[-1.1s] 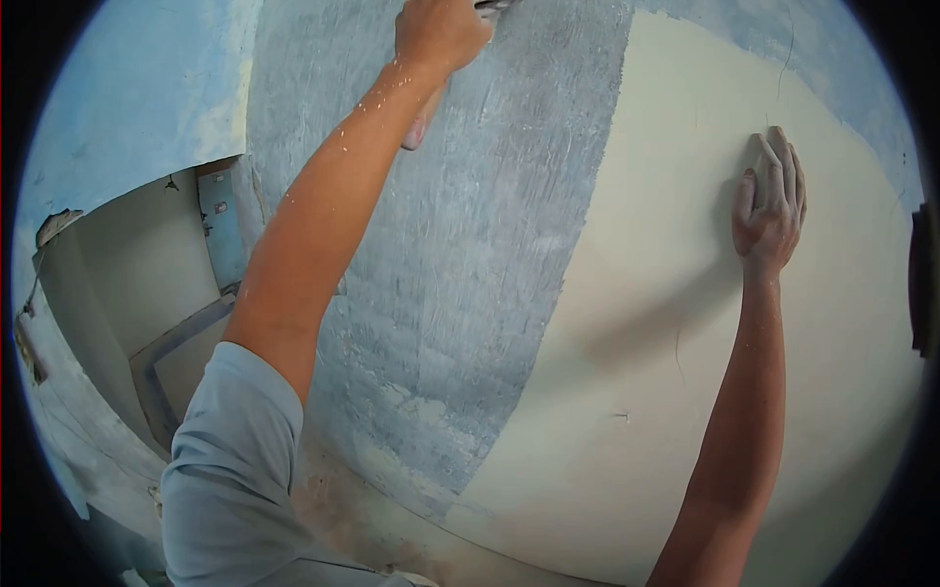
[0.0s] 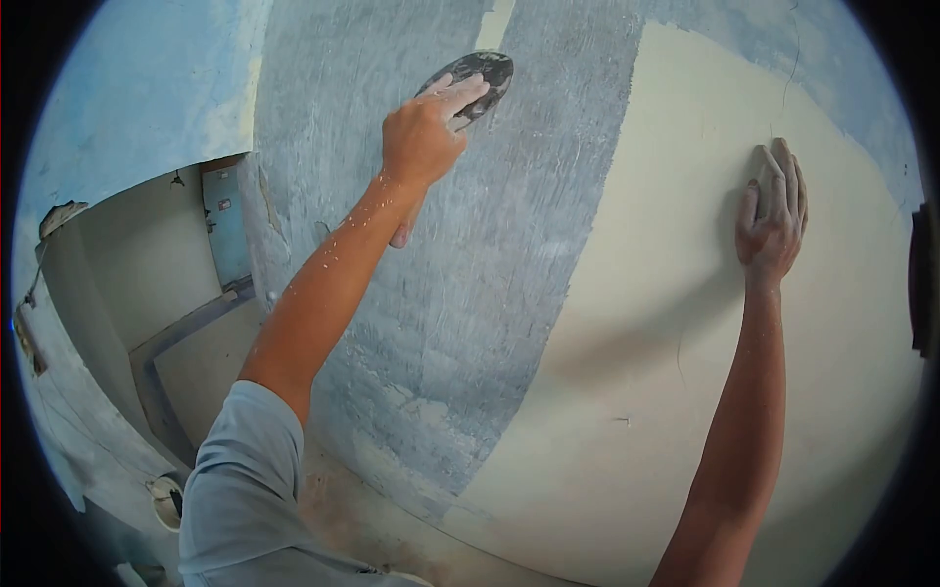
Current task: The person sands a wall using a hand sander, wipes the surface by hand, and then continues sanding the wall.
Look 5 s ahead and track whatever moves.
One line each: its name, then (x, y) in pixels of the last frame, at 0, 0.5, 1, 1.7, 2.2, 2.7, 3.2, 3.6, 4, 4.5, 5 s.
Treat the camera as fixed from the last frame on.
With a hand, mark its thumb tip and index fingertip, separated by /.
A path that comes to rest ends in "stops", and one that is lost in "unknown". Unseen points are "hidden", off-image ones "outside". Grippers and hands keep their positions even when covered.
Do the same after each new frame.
dark oval hand sander with a handle: (461, 91) (479, 36) (479, 41) (474, 37) (454, 98) (468, 29) (465, 44) (452, 76) (464, 37) (443, 91) (448, 55)
left hand: (455, 108)/(489, 79) (465, 56)/(495, 29) (474, 55)/(499, 24) (461, 53)/(490, 25) (443, 118)/(477, 86) (449, 53)/(482, 21) (458, 57)/(483, 29) (440, 93)/(474, 62) (452, 49)/(482, 21) (430, 117)/(464, 83) (444, 71)/(470, 47)

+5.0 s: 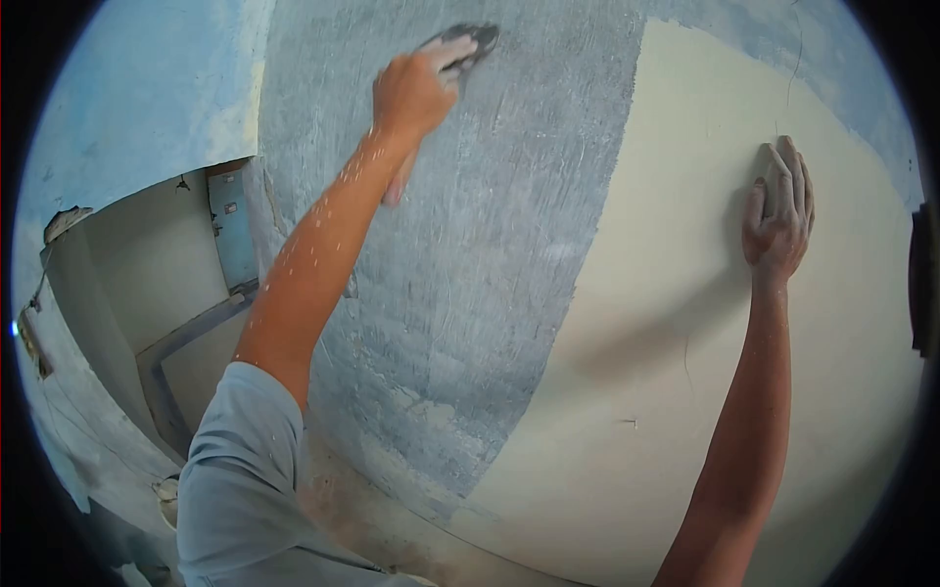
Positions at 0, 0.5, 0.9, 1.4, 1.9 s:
dark oval hand sander with a handle: (449, 57) (455, 40) (458, 52) (477, 3) (362, 480)
left hand: (446, 73)/(471, 48) (442, 58)/(473, 27) (443, 74)/(472, 42) (476, 20)/outside (370, 469)/(371, 450)

